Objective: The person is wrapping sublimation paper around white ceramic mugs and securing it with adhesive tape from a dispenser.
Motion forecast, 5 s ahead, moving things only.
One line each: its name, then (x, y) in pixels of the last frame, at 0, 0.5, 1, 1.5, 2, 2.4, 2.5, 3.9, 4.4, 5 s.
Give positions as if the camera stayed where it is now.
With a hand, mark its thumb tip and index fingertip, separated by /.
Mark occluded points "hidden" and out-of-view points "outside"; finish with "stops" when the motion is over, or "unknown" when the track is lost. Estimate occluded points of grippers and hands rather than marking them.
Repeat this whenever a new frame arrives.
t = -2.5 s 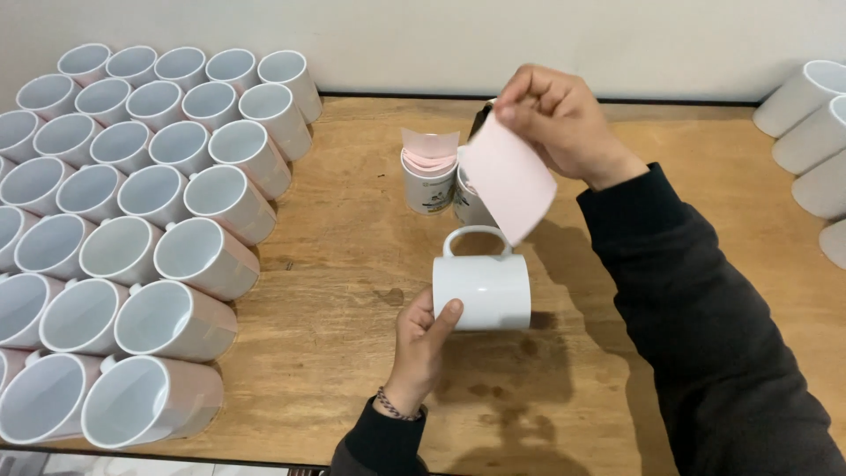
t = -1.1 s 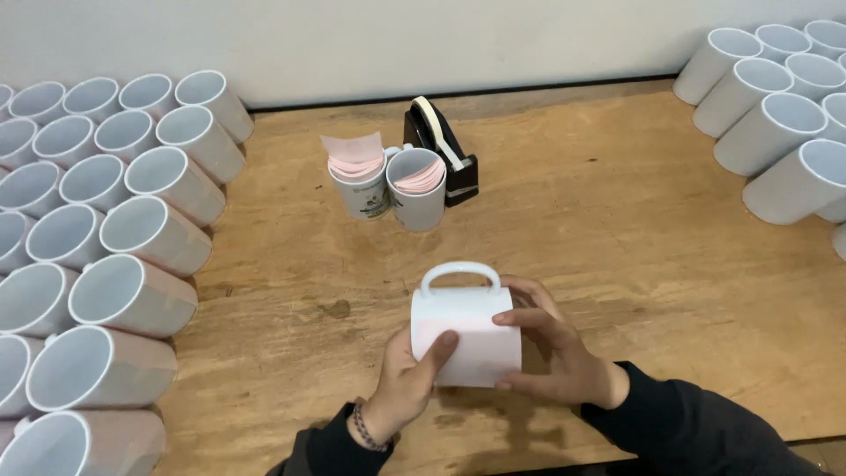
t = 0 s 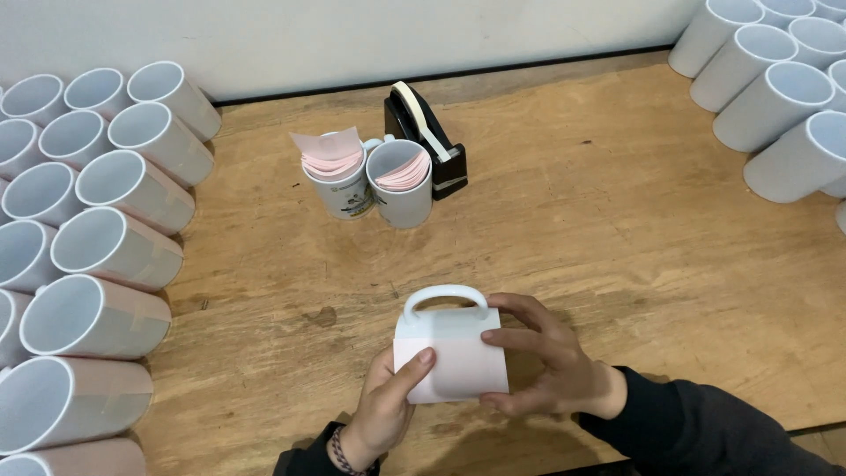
white ceramic mug: (448, 349) (452, 350) (453, 351) (456, 353) (441, 342) (434, 336) (435, 336) (437, 331) (430, 338) (430, 337)
pink sublimation paper sheet: (452, 366) (455, 370) (456, 372) (458, 375) (444, 364) (438, 357) (439, 357) (444, 357) (433, 360) (434, 362)
left hand: (427, 351)/(449, 330) (433, 358)/(455, 341) (434, 363)/(456, 348) (442, 373)/(459, 337) (424, 357)/(444, 332) (418, 352)/(437, 327) (417, 352)/(437, 326) (431, 351)/(448, 321) (429, 353)/(445, 320) (430, 362)/(442, 328)
right hand: (482, 396)/(486, 338) (490, 398)/(488, 337) (496, 404)/(487, 335) (498, 407)/(491, 344) (472, 154)/(467, 137) (437, 141)/(439, 151) (440, 137)/(441, 139) (459, 332)/(451, 336) (451, 337)/(446, 336) (454, 340)/(448, 337)

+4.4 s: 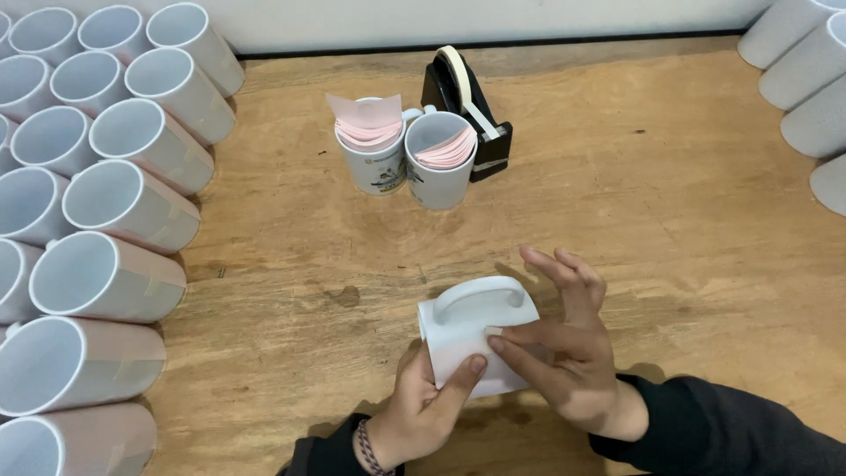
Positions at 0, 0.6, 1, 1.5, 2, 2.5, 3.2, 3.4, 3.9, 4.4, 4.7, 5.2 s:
white ceramic mug: (478, 338) (480, 338) (476, 338) (473, 332) (466, 328) (471, 321) (473, 311) (472, 311) (473, 312) (473, 311) (460, 301) (450, 292)
pink sublimation paper sheet: (481, 364) (483, 366) (480, 366) (477, 352) (472, 352) (473, 333) (472, 319) (472, 318) (473, 318) (473, 317) (460, 305) (450, 293)
small piece of tape: (490, 333) (493, 334) (482, 330) (475, 318) (462, 312) (467, 293) (467, 273) (467, 272) (467, 274) (466, 272) (454, 260) hidden
left hand: (479, 356)/(494, 320) (480, 367)/(493, 329) (480, 370)/(490, 335) (461, 355)/(479, 318) (443, 347)/(459, 313) (478, 365)/(470, 310) (464, 360)/(436, 287) (458, 360)/(433, 290) (462, 358)/(436, 288) (462, 364)/(436, 289) (455, 349)/(427, 283) (446, 336)/(420, 274)
right hand: (498, 339)/(494, 337) (504, 344)/(499, 340) (488, 350)/(482, 327) (493, 368)/(493, 321) (509, 391)/(512, 316) (510, 369)/(516, 298) (513, 372)/(526, 270) (514, 370)/(519, 273) (526, 358)/(518, 272) (525, 358)/(517, 265) (564, 202)/(513, 178) (490, 114)/(488, 129)

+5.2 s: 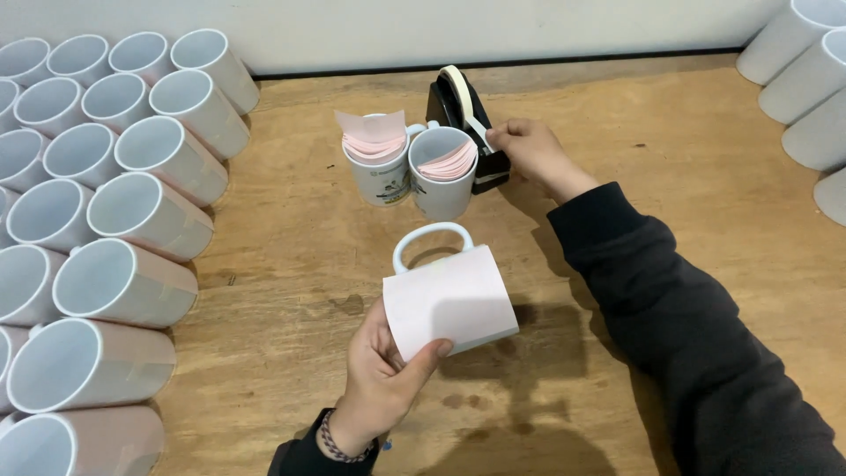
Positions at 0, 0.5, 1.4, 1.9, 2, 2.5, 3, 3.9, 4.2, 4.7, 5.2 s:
white ceramic mug: (449, 300) (446, 302) (444, 303) (456, 313) (459, 314) (463, 315) (473, 323) (482, 354) stops
pink sublimation paper sheet: (449, 301) (446, 302) (444, 304) (458, 317) (461, 319) (466, 322) (475, 325) (482, 357) (486, 358) (490, 359) (487, 330)
small piece of tape: hidden hidden (542, 249) (486, 364) (485, 361) (483, 359) (480, 364) (481, 402) (485, 402) (491, 402) (490, 369)
left hand: (445, 343)/(421, 282) (442, 342)/(415, 278) (445, 346)/(415, 282) (467, 357)/(435, 288) (468, 361)/(439, 292) (471, 365)/(445, 300) (472, 364)/(452, 301) (469, 401)/(462, 321) (475, 407)/(462, 319) (481, 411)/(466, 322) (470, 449)/(478, 380)
right hand: (491, 132)/(489, 146) (499, 158)/(499, 164) (550, 254)/(540, 243) (499, 374)/(551, 278) (493, 368)/(495, 365) (490, 363)/(523, 319) (513, 374)/(483, 356) (506, 404)/(550, 331) (506, 398)/(547, 317) (543, 409)/(543, 318) (519, 396)/(552, 269)

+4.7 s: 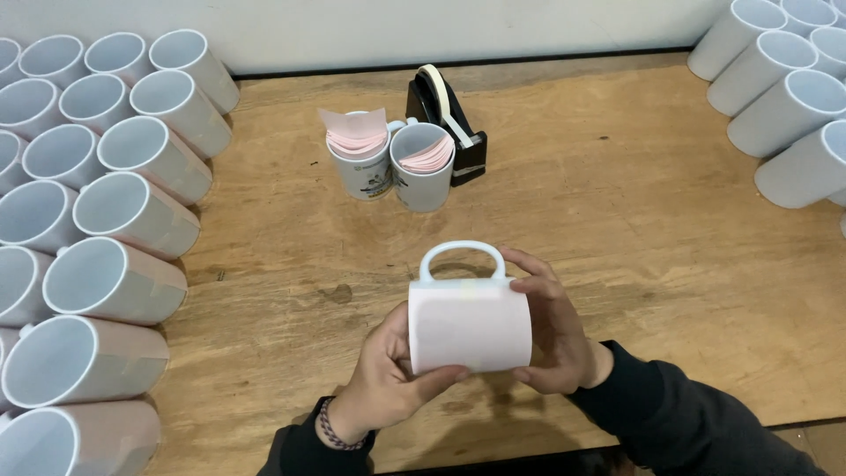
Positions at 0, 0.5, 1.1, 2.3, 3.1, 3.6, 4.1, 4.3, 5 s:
white ceramic mug: (469, 324) (466, 320) (397, 316) (410, 316) (430, 334) stops
pink sublimation paper sheet: (469, 328) (465, 302) hidden hidden hidden hidden hidden hidden hidden
pink sublimation paper sheet: hidden hidden hidden (439, 197) (432, 344) stops
small piece of tape: (472, 366) (469, 334) hidden hidden hidden hidden hidden hidden hidden
left hand: (463, 374)/(447, 298) (453, 403)/(459, 344) (334, 308)/(372, 290) (344, 314)/(385, 293) (406, 342)/(413, 329) (410, 332)/(422, 310) (411, 332)/(417, 320) (410, 332)/(416, 323) (411, 330)/(417, 312)
right hand: (517, 368)/(514, 288) (496, 359)/(522, 247) (427, 164)/(420, 159) (425, 145)/(408, 174) (463, 378)/(465, 310) (461, 377)/(471, 322) stops

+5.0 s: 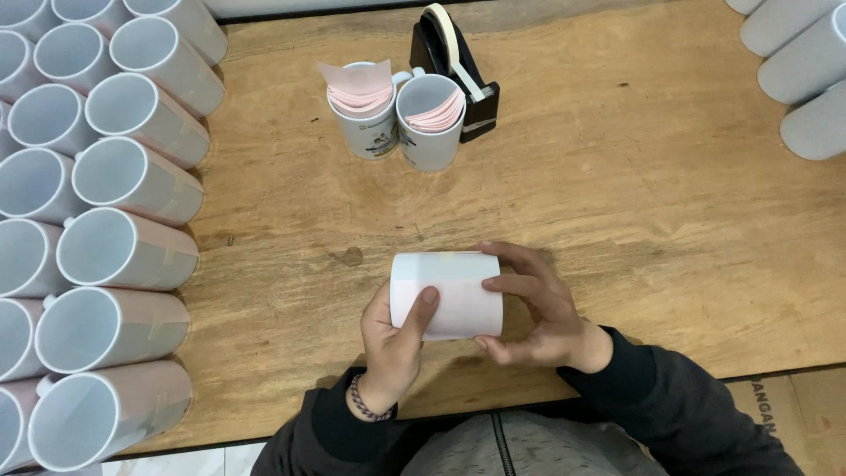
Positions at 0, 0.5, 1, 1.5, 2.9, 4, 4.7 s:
pink sublimation paper sheet: (447, 309) (446, 309) (448, 313) (443, 316) (445, 313) (446, 327) (453, 327)
small piece of tape: hidden hidden hidden hidden (493, 264) (461, 301) (463, 302)
left hand: (429, 293)/(433, 273) (430, 294)/(435, 272) (428, 297)/(435, 277) (425, 296)/(430, 271) (429, 300)/(434, 279) (437, 314)/(442, 295) (442, 318)/(444, 315)
right hand: (477, 337)/(486, 287) (477, 337)/(485, 285) (498, 82)/(492, 85) (477, 75)/(480, 80) (501, 260)/(506, 287) (469, 305)/(470, 305) (478, 307)/(467, 307)

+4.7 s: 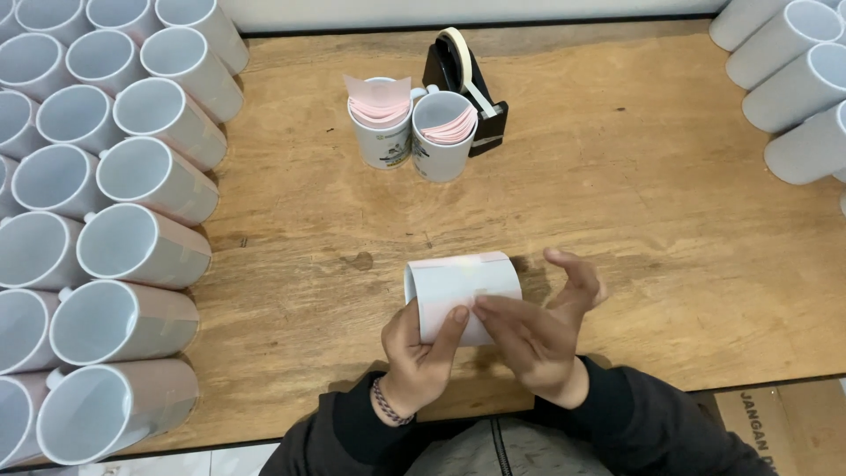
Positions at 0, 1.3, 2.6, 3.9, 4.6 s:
white ceramic mug: (464, 297) (471, 296) (492, 289) (463, 270) (452, 269)
pink sublimation paper sheet: (468, 321) (472, 313) (493, 295) (465, 269) (452, 263)
small piece of tape: (478, 297) (473, 285) (493, 269) (458, 241) (444, 236)
left hand: (458, 312)/(459, 311) (458, 306)/(462, 289) (481, 333)/(471, 276) (462, 302)/(445, 256) (450, 299)/(431, 246)
right hand: (493, 303)/(483, 302) (490, 344)/(517, 292) (523, 328)/(536, 264) (551, 157)/(539, 139) (490, 98)/(499, 108)

